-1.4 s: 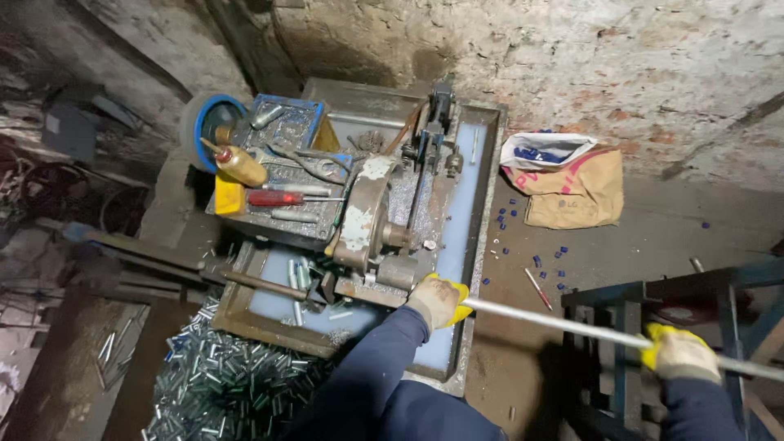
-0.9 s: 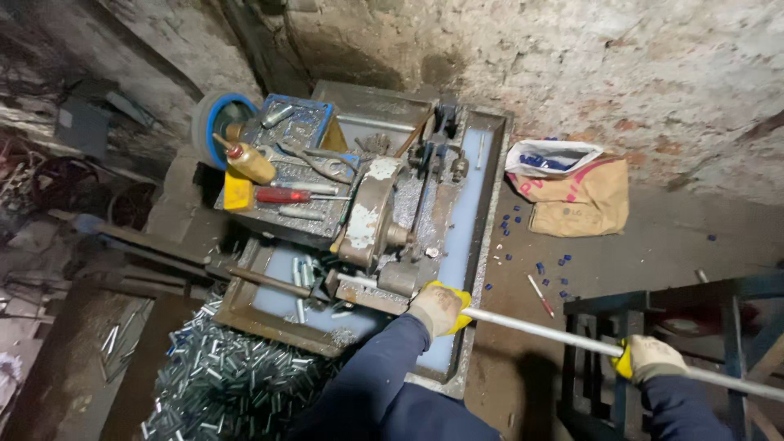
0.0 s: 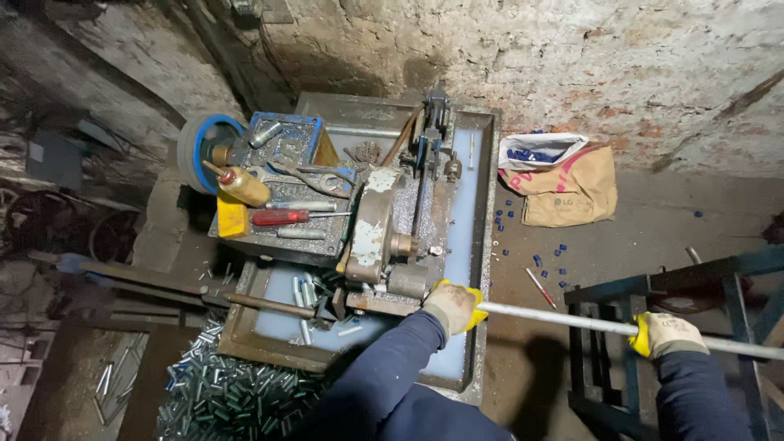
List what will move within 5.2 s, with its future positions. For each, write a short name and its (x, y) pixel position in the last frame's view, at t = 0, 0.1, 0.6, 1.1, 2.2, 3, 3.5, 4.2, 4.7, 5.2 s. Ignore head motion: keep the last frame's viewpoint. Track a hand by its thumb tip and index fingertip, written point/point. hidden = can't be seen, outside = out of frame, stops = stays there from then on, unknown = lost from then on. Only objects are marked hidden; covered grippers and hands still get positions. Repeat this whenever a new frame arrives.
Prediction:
right hand: (631, 339)/(641, 326) (628, 336)/(633, 319) (611, 344)/(621, 342) (618, 340)/(630, 338) (667, 349)/(676, 345) (628, 354)/(643, 346) (633, 340)/(640, 336) (630, 336)/(639, 321) (603, 336)/(621, 341) (615, 338)/(625, 328)

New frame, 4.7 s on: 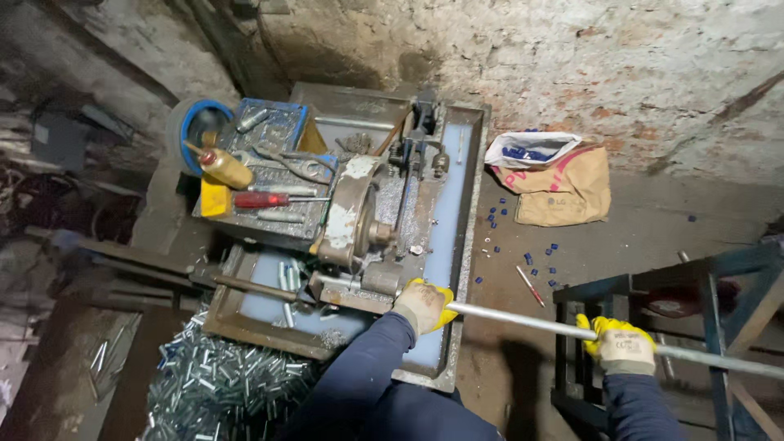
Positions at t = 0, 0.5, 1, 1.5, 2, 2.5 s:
long silver metal pipe: (564, 330) (563, 322) (557, 314) (559, 325) stops
right hand: (580, 334)/(597, 340) (591, 337)/(603, 327) (586, 327)/(603, 323) (635, 354)/(636, 335) (600, 341)/(616, 335) (608, 341)/(614, 336)

